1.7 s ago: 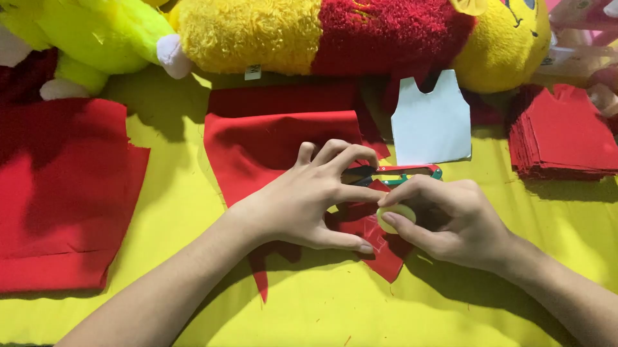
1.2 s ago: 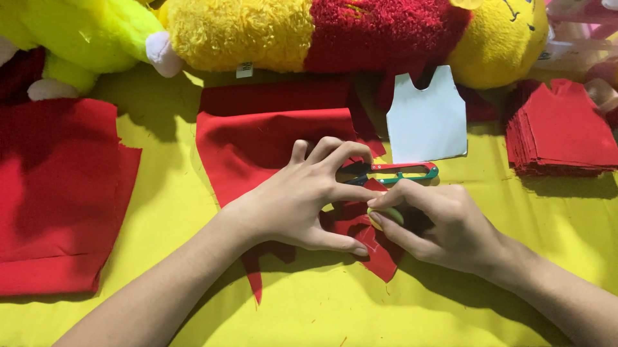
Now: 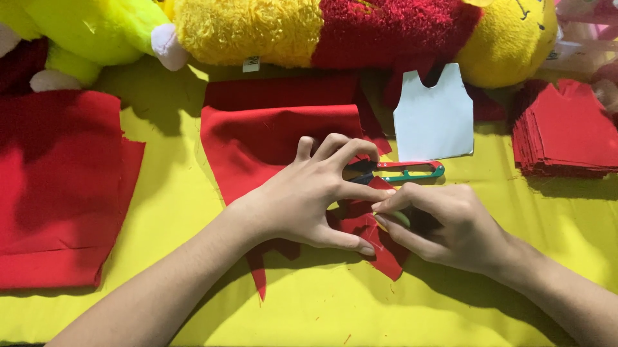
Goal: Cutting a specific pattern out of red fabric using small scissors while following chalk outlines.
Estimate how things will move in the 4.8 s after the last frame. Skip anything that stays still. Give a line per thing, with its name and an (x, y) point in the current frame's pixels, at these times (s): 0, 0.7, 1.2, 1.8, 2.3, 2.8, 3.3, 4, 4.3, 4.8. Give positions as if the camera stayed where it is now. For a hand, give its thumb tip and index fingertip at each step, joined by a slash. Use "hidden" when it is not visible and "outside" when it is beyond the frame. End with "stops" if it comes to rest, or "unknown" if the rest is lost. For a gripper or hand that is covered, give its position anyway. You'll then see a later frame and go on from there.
yellow-green tailor's chalk: (394, 220) (393, 219) (394, 220) (395, 221) (403, 213) (390, 226) (390, 227) (420, 193) (415, 206) (408, 199)
left hand: (373, 259)/(390, 206) (372, 257)/(383, 208) (374, 257)/(385, 208) (372, 259)/(389, 205) (373, 258)/(380, 200) (376, 263)/(393, 194) (377, 263)/(395, 197) (368, 263)/(366, 199) (366, 259)/(397, 196) (370, 263)/(400, 194)
right hand: (380, 224)/(381, 214) (379, 222)/(382, 211) (379, 223)/(382, 214) (379, 224)/(382, 213) (389, 209)/(391, 205) (377, 228)/(379, 221) (375, 228)/(378, 220) (410, 186)/(411, 181) (397, 203)/(405, 199) (397, 202)/(396, 192)

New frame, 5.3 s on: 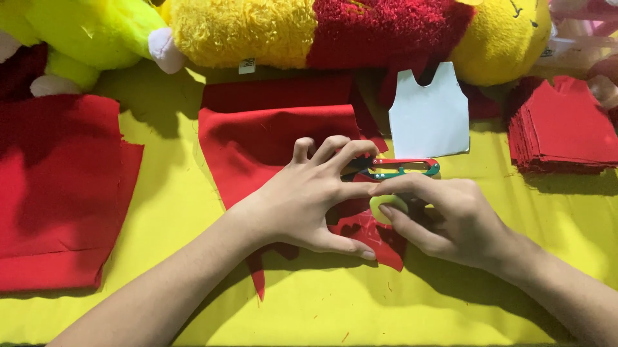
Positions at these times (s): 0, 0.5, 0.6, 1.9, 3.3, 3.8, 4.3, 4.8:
yellow-green tailor's chalk: (388, 208) (380, 216) (380, 216) (404, 191) (403, 175) (381, 209) (379, 210) (428, 142)
small red fabric cutout with chalk drawing: (372, 228) (369, 229) (369, 229) (368, 218) (369, 218) (365, 220) (362, 221) (368, 214)
left hand: (370, 264)/(384, 192) (373, 263)/(393, 195) (372, 263)/(392, 196) (361, 244)/(382, 192) (361, 248)/(384, 193) (359, 250)/(380, 195) (359, 251)/(378, 197) (362, 201)/(355, 183)
right hand: (384, 212)/(376, 195) (380, 221)/(382, 214) (380, 221)/(381, 214) (398, 193)/(399, 183) (407, 167)/(401, 160) (385, 208)/(376, 203) (379, 211)/(372, 206) (442, 133)/(436, 132)

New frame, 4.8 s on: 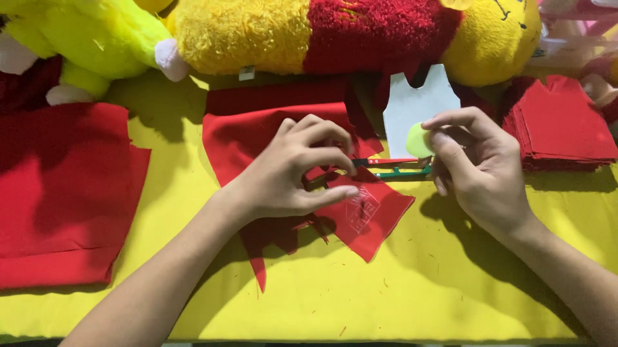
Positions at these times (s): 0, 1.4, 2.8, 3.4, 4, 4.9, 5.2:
yellow-green tailor's chalk: (421, 141) (360, 197) (358, 198) (371, 196) (387, 192) (374, 203) (373, 204)
small red fabric cutout with chalk drawing: (363, 210) (352, 218) (354, 220) (358, 220) (364, 218) (351, 213) (350, 215)
left hand: (357, 198)/(351, 181) (345, 238)/(357, 189) (347, 238)/(356, 190) (353, 245)/(356, 192) (350, 235)/(370, 196) (350, 240)/(373, 189) (350, 239)/(372, 191)
right hand: (434, 132)/(429, 131) (354, 196)/(359, 193) (351, 197)/(358, 193) (362, 194)/(369, 193) (382, 183)/(386, 184) (368, 198)/(376, 199) (366, 200)/(374, 200)

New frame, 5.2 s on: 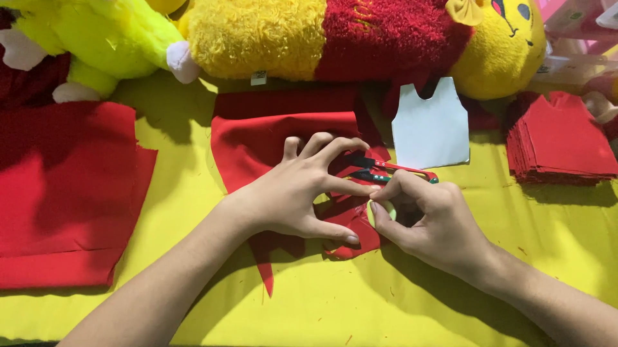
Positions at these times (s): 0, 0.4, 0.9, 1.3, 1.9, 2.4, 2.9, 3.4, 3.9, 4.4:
yellow-green tailor's chalk: (380, 212) (383, 198) (409, 158) (380, 181) (401, 242) (412, 127) (427, 121) (421, 123) (413, 128) (422, 135)
small red fabric cutout with chalk drawing: (357, 222) (360, 220) (370, 213) (362, 211) (370, 228) (372, 180) (381, 152) (379, 156) (368, 158) (348, 173)
red and green thread snips: (389, 173) (389, 173) (389, 173) (389, 173) (389, 173) hidden hidden hidden hidden (417, 173)
white vest-shaped template: (431, 127) (431, 127) (431, 127) (431, 127) (431, 127) (431, 127) (431, 127) (431, 127) (431, 127) (440, 115)
left hand: (358, 246)/(379, 198) (357, 246)/(379, 193) (363, 261)/(382, 187) (336, 247)/(351, 166) (360, 245)/(355, 199) (360, 158)/(359, 135) (351, 140)/(331, 104) (361, 168)/(365, 152) (343, 160)/(359, 156) (335, 190)/(355, 134)
right hand: (373, 208)/(382, 208) (375, 192)/(385, 195) (413, 154)/(401, 149) (381, 214)/(374, 176) (402, 261)/(397, 240) (395, 174)/(409, 116) (402, 168)/(426, 113) (391, 181)/(422, 112) (390, 194)/(418, 120) (419, 180)/(420, 126)

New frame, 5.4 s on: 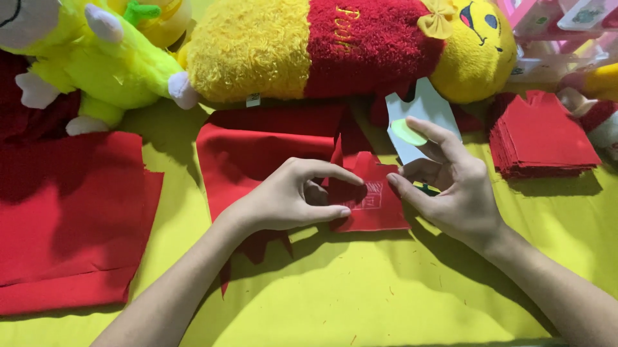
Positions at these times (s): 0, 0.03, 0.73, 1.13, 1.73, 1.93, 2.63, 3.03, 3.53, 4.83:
yellow-green tailor's chalk: (408, 131) (409, 132) (392, 142) (399, 173) (379, 212) (376, 223) (398, 180) (390, 194) (387, 206) (379, 208)
small red fabric cutout with chalk drawing: (368, 197) (368, 197) (371, 209) (367, 212) (360, 218) (357, 214) (360, 212) (360, 211) (360, 213) (361, 217)
left hand: (350, 210)/(364, 186) (349, 212)/(365, 185) (352, 218)/(345, 194) (353, 247)/(373, 194) (355, 248)/(377, 193) (357, 253)/(366, 194) (352, 220)/(366, 197) (354, 243)/(355, 199) (355, 235)/(374, 181) (366, 241)/(379, 190)
right hand: (393, 180)/(409, 122) (393, 181)/(409, 123) (384, 195)/(392, 134) (408, 172)/(401, 166) (378, 215)/(370, 202) (371, 224)/(366, 216) (394, 175)/(389, 168) (385, 190)/(382, 184) (382, 201)/(378, 196) (383, 205)/(383, 202)

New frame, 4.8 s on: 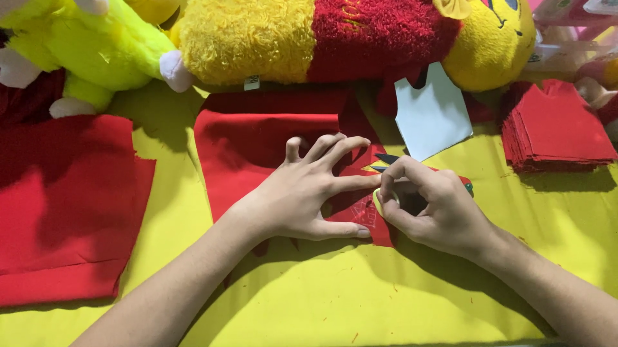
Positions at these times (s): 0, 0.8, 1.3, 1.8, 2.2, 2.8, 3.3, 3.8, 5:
yellow-green tailor's chalk: (382, 201) (398, 205) (387, 210) (398, 225) (395, 207) (377, 217) (379, 227) (405, 200) (398, 193)
small red fabric cutout with chalk drawing: (363, 211) (367, 211) (365, 211) (366, 212) (366, 211) (363, 212) (362, 211) (363, 213) (369, 228)
left hand: (368, 236)/(383, 182) (367, 237)/(384, 181) (367, 237)/(384, 181) (367, 237)/(384, 181) (364, 239)/(385, 181) (364, 240)/(387, 180) (364, 241)/(382, 182) (360, 245)/(380, 183) (366, 249)/(375, 192)
right hand: (386, 199)/(387, 195) (394, 192)/(417, 197) (382, 204)/(406, 204) (393, 223)/(418, 220) (391, 198)/(414, 199) (373, 213)/(398, 214) (380, 228)/(399, 225) (399, 185)/(423, 186) (398, 189)/(400, 181)

